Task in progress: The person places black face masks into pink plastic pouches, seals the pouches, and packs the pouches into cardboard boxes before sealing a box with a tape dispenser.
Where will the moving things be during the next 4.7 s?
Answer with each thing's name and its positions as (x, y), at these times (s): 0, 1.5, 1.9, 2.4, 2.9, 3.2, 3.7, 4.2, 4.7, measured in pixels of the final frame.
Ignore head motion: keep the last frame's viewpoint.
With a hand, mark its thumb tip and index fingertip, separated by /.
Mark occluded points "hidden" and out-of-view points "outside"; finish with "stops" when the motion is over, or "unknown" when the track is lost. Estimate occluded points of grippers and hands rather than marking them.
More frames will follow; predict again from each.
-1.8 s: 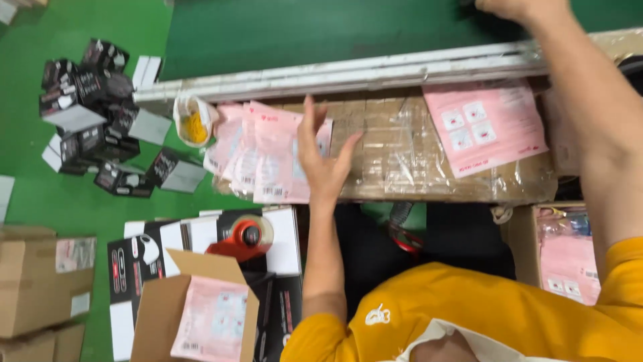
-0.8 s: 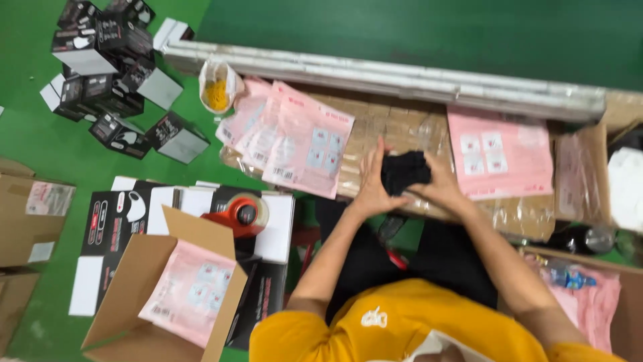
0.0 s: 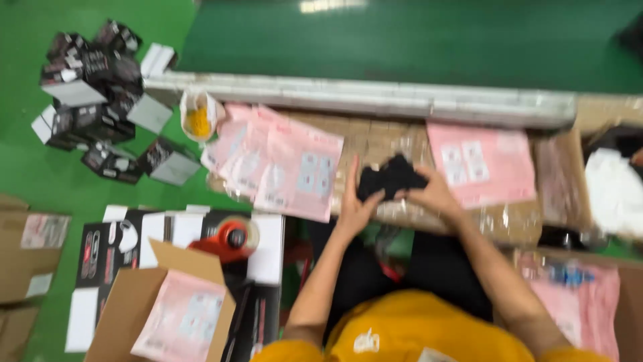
stack of black face masks: (391, 179) (410, 186) (490, 190) (575, 225) (553, 215) (547, 192) (509, 200) hidden hidden
pink plastic pouch: (482, 165) (482, 165) (482, 165) (498, 152) (500, 162) (539, 162) (506, 203) (470, 208) (490, 167)
left hand: (384, 194)/(355, 155) (398, 195)/(412, 164) (465, 175)/(475, 159) (487, 198)/(487, 193) (502, 210)/(501, 198) (501, 171)/(509, 152) (488, 213)/(489, 168) (470, 198)/(465, 178) (482, 171)/(479, 163)
right hand: (399, 192)/(401, 170) (404, 180)/(417, 146) (491, 203)/(497, 190) (560, 240)/(597, 219) (537, 227)/(551, 214) (533, 182)/(558, 171) (514, 215)/(506, 190) (479, 208)/(468, 195) (486, 172)/(498, 171)

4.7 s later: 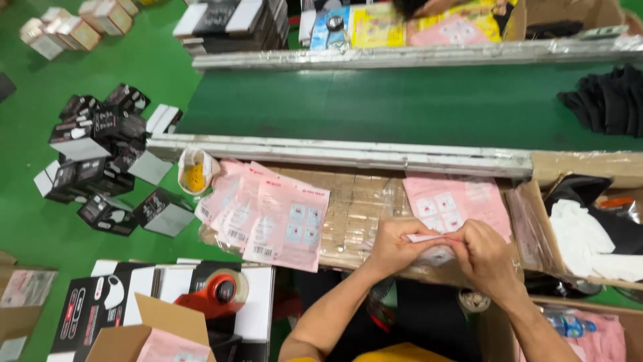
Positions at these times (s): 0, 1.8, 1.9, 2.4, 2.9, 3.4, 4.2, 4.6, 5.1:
pink plastic pouch: (434, 244) (325, 225) stops
stack of black face masks: (606, 101) hidden (432, 211) (393, 254) (402, 248) (415, 246) (397, 266) (465, 281) (538, 310)
pink plastic pouch: (457, 204) (457, 204) (457, 204) (457, 204) (457, 204) (457, 204) (457, 204) (457, 204) (443, 236)
left hand: (440, 244)/(437, 236) (414, 233)/(381, 173) (411, 243)/(381, 174) (394, 266)/(381, 219) (392, 259)/(387, 232) (342, 235)/(380, 212) (380, 274)/(402, 253) (450, 270)/(456, 243) (453, 261)/(463, 253)

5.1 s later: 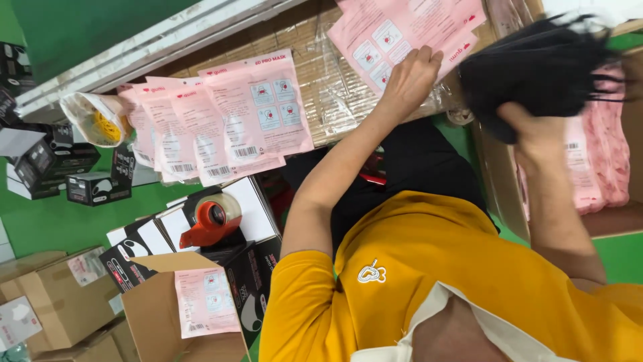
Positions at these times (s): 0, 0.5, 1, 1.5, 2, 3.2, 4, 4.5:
pink plastic pouch: (255, 109) (255, 109) (255, 109) (255, 109) (255, 109) (210, 135) hidden hidden
stack of black face masks: (532, 75) (438, 33) (454, 60) hidden hidden hidden hidden hidden
pink plastic pouch: (402, 45) (408, 66) (442, 82) (433, 76) (424, 111) (250, 123) hidden hidden
stack of filled pink pouches: (208, 133) (208, 133) (208, 133) (208, 133) (208, 133) (182, 156) (274, 128) (290, 140)
left hand: (427, 68)/(436, 51) (430, 35)/outside (452, 98)/(451, 7) (421, 71)/(421, 62) (409, 76)/(414, 69) (257, 120)/(212, 133) (300, 156)/(204, 133) (312, 135)/(248, 128)
right hand: (500, 106)/(523, 68) (460, 34)/outside (471, 91)/(450, 64) (459, 77)/(455, 42) (456, 76)/(463, 62) (284, 116)/(286, 85) (316, 136)/(277, 70) (319, 146)/(290, 94)

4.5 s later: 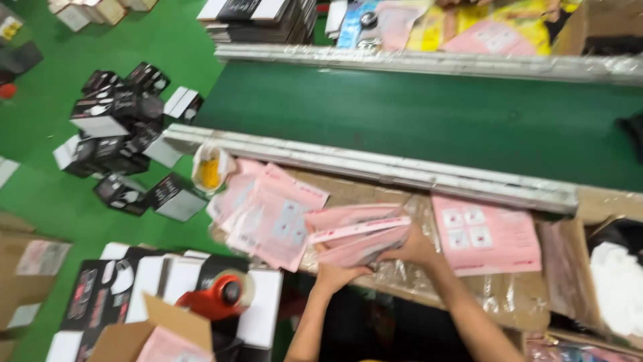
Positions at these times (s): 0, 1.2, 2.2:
stack of filled pink pouches: (358, 233) (330, 242) (292, 270)
left hand: (368, 240)/(325, 204) (353, 280)/(289, 265) (317, 314)/(249, 305)
right hand: (377, 252)/(377, 203) (357, 273)/(355, 228) (328, 298)/(325, 245)

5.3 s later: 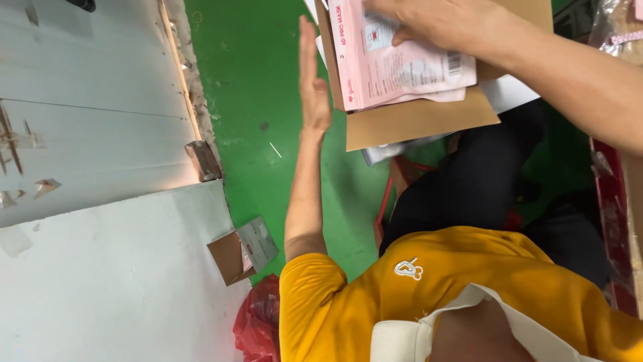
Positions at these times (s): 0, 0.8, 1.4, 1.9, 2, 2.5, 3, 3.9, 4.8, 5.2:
stack of filled pink pouches: (402, 52) (395, 26) (395, 26) (395, 26) (395, 26) (395, 26) hidden hidden hidden hidden
black and white cardboard box: (422, 70) (422, 56) (403, 56) (393, 37) (399, 30) (400, 47) (387, 45) (436, 69) (432, 67) (431, 66)
orange tape dispenser: outside outside outside outside outside outside outside (506, 14) (466, 18) (452, 21)
left hand: (315, 79)/(303, 27) (413, 87)/(414, 27) (399, 71)/(386, 14) (390, 144)/(392, 38) (387, 114)/(358, 25) (383, 65)/(332, 35) (350, 39)/(323, 22) (430, 14)/(427, 7) unknown
right hand: (394, 49)/(373, 19) (423, 31)/outside (413, 55)/outside (395, 43)/(376, 30) (398, 48)/(373, 25) (388, 44)/(387, 15) (424, 43)/(427, 1) (525, 39)/(520, 18) (492, 48)/(490, 33) (470, 25)/(470, 28)

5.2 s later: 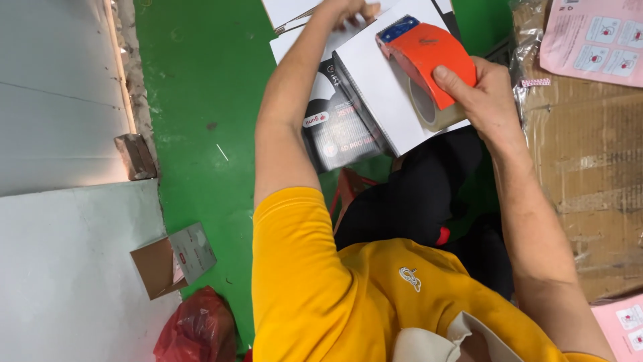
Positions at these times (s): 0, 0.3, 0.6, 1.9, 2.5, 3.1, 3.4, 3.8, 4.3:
black and white cardboard box: (394, 85) (381, 63) (375, 49) (385, 11) hidden hidden hidden hidden hidden
orange tape dispenser: (430, 68) (435, 25) (428, 13) (539, 126) outside outside stops
flattened black and white box: (340, 121) (340, 121) (340, 121) (340, 121) (340, 121) (405, 65) (360, 66) (416, 36) (470, 34)
left hand: (374, 12)/(370, 24) (352, 7)/(354, 19) outside/(344, 2) (375, 65)/(410, 25) (489, 16)/outside (359, 103)/(377, 67) (332, 9)/(303, 9) outside outside
right hand: (441, 68)/(440, 68) (422, 57)/(432, 50) (409, 37)/(428, 39) (483, 152)/(495, 131) (546, 166)/(590, 156) (598, 160)/(632, 146) (496, 78)/(547, 29) outside (352, 72)/outside

